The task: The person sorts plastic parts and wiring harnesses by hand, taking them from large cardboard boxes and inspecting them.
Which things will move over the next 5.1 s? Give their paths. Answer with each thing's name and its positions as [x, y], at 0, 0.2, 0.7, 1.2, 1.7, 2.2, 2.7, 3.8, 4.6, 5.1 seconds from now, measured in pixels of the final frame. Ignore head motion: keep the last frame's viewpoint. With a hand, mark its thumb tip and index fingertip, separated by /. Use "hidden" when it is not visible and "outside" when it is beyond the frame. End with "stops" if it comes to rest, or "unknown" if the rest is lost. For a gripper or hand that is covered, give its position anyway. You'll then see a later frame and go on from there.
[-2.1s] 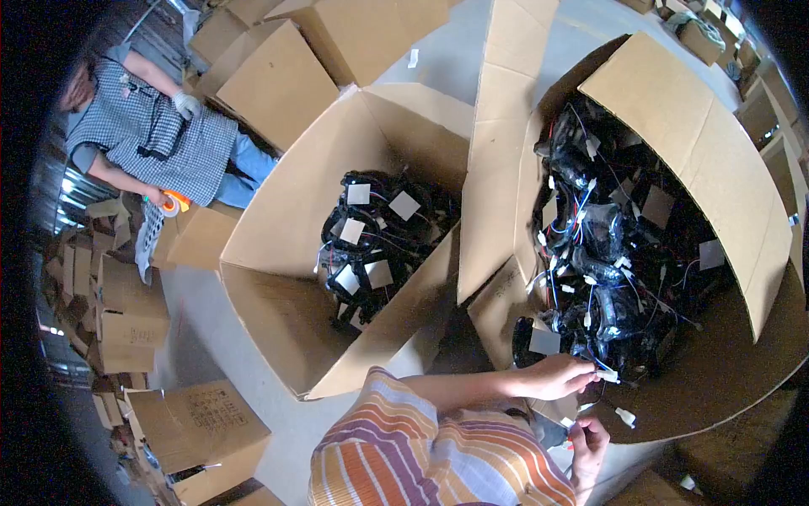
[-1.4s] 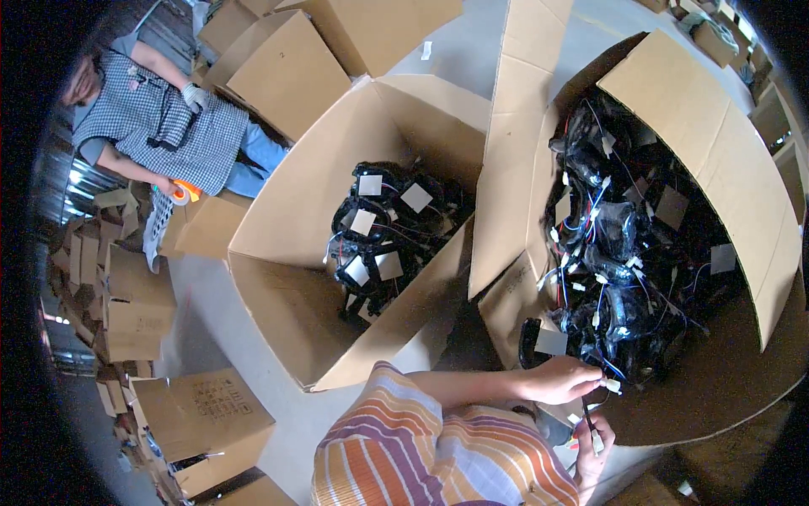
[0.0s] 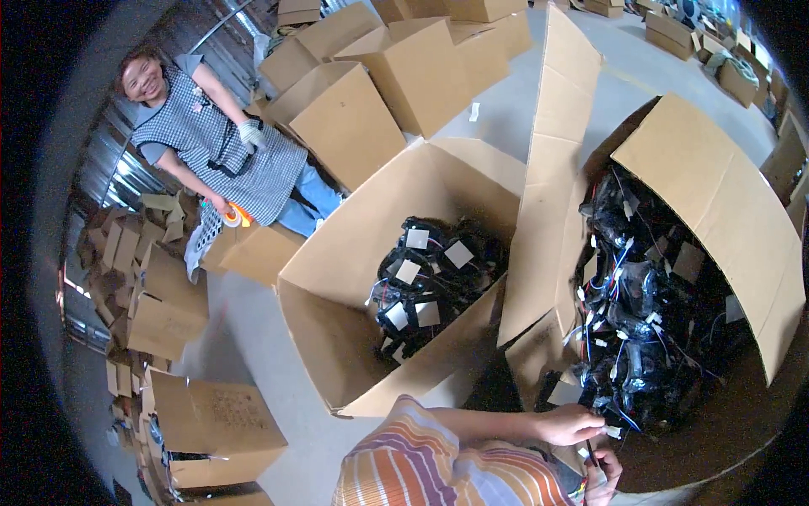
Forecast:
white test connector plug: [584, 452] [582, 452] [581, 453] hidden hidden hidden hidden [584, 463] [610, 462] [608, 463]
curved black lamp with wires: [559, 392] [558, 393] [559, 394] [560, 395] [562, 397] [562, 397] [563, 400] [591, 409] [599, 404] [601, 396]
right hand: [592, 462]/[592, 456] [593, 465]/[593, 456] [588, 463]/[587, 456] [582, 460]/[584, 462] [577, 455]/[576, 458] [575, 455]/[572, 457] [576, 458]/[573, 460] [592, 470]/[589, 468] [613, 469]/[609, 467] [612, 471]/[610, 469]

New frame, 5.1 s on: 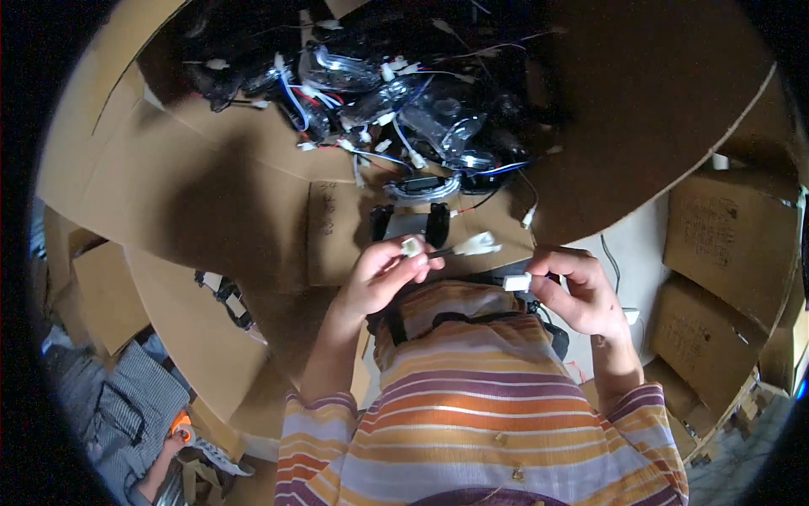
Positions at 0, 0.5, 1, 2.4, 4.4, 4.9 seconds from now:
white test connector plug: [516, 283] [506, 282] [506, 304] [498, 305] [475, 294] [461, 284]
curved black lamp with wires: [421, 187] [421, 187] [421, 187] [421, 187] [405, 223] [395, 216]
left hand: [421, 261]/[428, 262] [419, 274]/[424, 271] [420, 295]/[423, 302] [319, 264]/[315, 256] [397, 202]/[399, 184] [437, 273]/[444, 229]
right hand: [533, 287]/[527, 284] [524, 285]/[516, 280] [529, 304]/[523, 301] [517, 310]/[513, 304] [497, 296]/[488, 284] [483, 289]/[476, 281]

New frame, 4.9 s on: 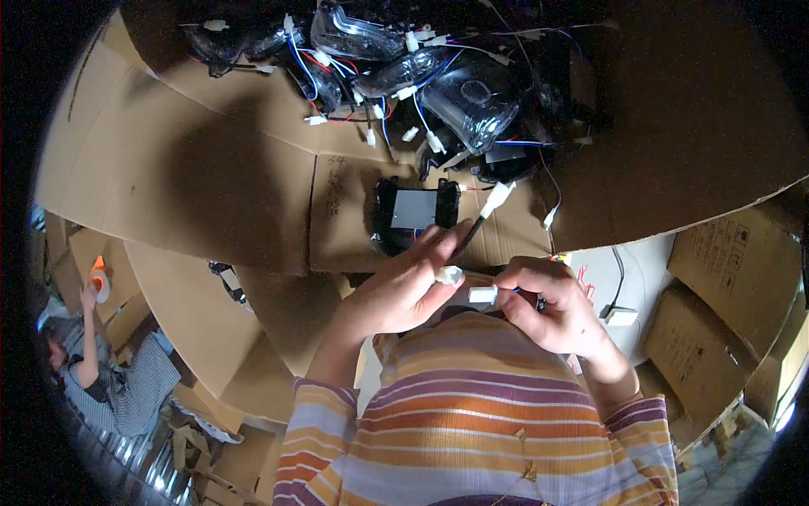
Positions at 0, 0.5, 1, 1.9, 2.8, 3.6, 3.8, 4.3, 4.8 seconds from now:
white test connector plug: [482, 295] [479, 286] [515, 278] [521, 299] [501, 260] [494, 313] [495, 309] [523, 312] [517, 312]
curved black lamp with wires: [415, 211] [426, 217] [422, 206] [435, 222] [424, 220] [227, 290] hidden hidden hidden
left hand: [455, 278]/[467, 231] [447, 270]/[463, 226] [439, 252]/[448, 224] [432, 290]/[442, 283] [435, 266]/[442, 267] [199, 297]/[200, 289] [282, 275]/[276, 262] [503, 160]/[503, 140] [478, 184]/[472, 168]
right hand: [505, 303]/[499, 294] [502, 293]/[502, 294] [532, 291]/[522, 279] [540, 307]/[540, 302] [525, 261]/[526, 262] [515, 314]/[512, 309] [518, 310]/[515, 306] [540, 314]/[537, 309] [536, 315]/[531, 310]

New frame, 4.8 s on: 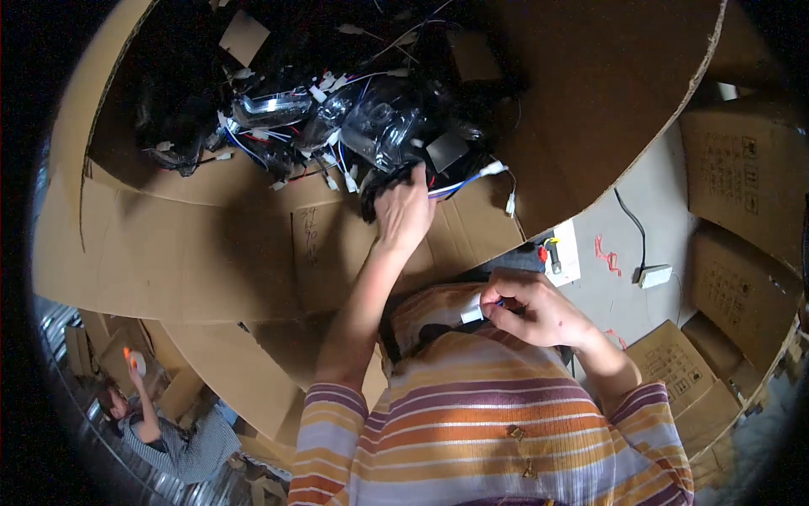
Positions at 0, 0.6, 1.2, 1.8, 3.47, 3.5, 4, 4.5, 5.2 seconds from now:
white test connector plug: [471, 314] [451, 324] [411, 333] [402, 285] [469, 293] [473, 293] [449, 315] stops
curved black lamp with wires: [386, 190] [387, 227] [355, 236] [374, 234] [299, 329] [278, 342] [255, 341] hidden hidden
left hand: [431, 195]/[420, 181] [395, 255]/[395, 247] [390, 270]/[386, 239] [382, 247]/[356, 212] [190, 439]/[189, 421] [182, 453]/[177, 436] [232, 354]/[233, 349] [369, 219]/[374, 203] [391, 233]/[392, 214]
right hand: [492, 313]/[488, 308] [471, 322]/[467, 317] [436, 328]/[430, 324] [422, 290]/[425, 284] [495, 289]/[491, 283] [493, 293]/[489, 286] [466, 313]/[465, 310] stops

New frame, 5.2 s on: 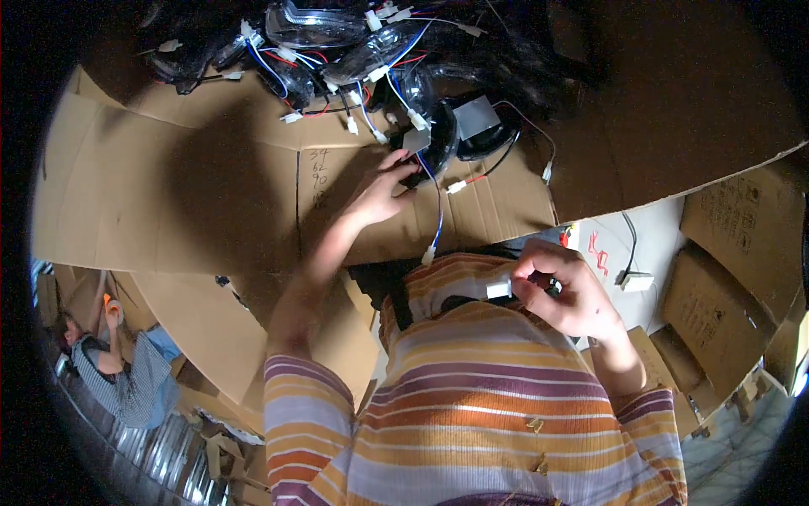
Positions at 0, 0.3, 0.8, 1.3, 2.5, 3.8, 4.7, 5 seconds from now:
white test connector plug: [498, 290] [501, 286] [503, 292] [510, 283] [486, 282] [524, 275] [555, 281] [545, 288]
curved black lamp with wires: [430, 143] [431, 145] [439, 158] [375, 141] [432, 198] [447, 218] [467, 218] [452, 217]
left hand: [410, 190]/[415, 170] [398, 175]/[414, 162] [415, 176]/[418, 174] [392, 170]/[396, 156] [448, 269]/[459, 229] [456, 268]/[470, 250] [430, 283]/[462, 262] [431, 295]/[464, 279]
right hand: [520, 290]/[522, 289] [520, 288]/[522, 287] [523, 291]/[520, 286] [531, 282]/[527, 277] [511, 289]/[510, 271] [546, 277]/[542, 271] [577, 284]/[581, 279] [569, 284]/[572, 279]

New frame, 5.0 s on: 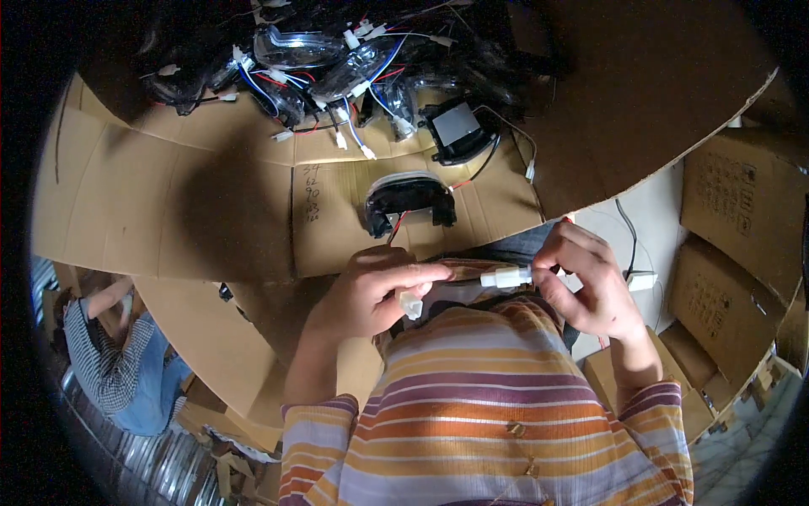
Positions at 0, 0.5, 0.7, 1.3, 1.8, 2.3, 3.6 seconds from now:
white test connector plug: [521, 276] [536, 284] [503, 308] [472, 344] [470, 319] [483, 310] [495, 284]
curved black lamp with wires: [408, 202] [325, 284] [189, 327] hidden hidden hidden hidden
black lamp with clear lens and wires: [356, 70] [356, 70] [356, 70] [356, 70] [356, 70] [356, 70] [372, 52]
left hand: [413, 292]/[442, 273] [227, 403]/[215, 376] [145, 439]/[133, 422] [241, 244]/[225, 241] [370, 155]/[360, 104] [422, 57]/[410, 16] [403, 61]/[399, 56]
right hand: [546, 270]/[548, 265] [556, 284]/[554, 278] [528, 309]/[524, 305] [489, 342]/[482, 337] [490, 323]/[484, 315] [508, 313]/[495, 302] [519, 288]/[506, 277]

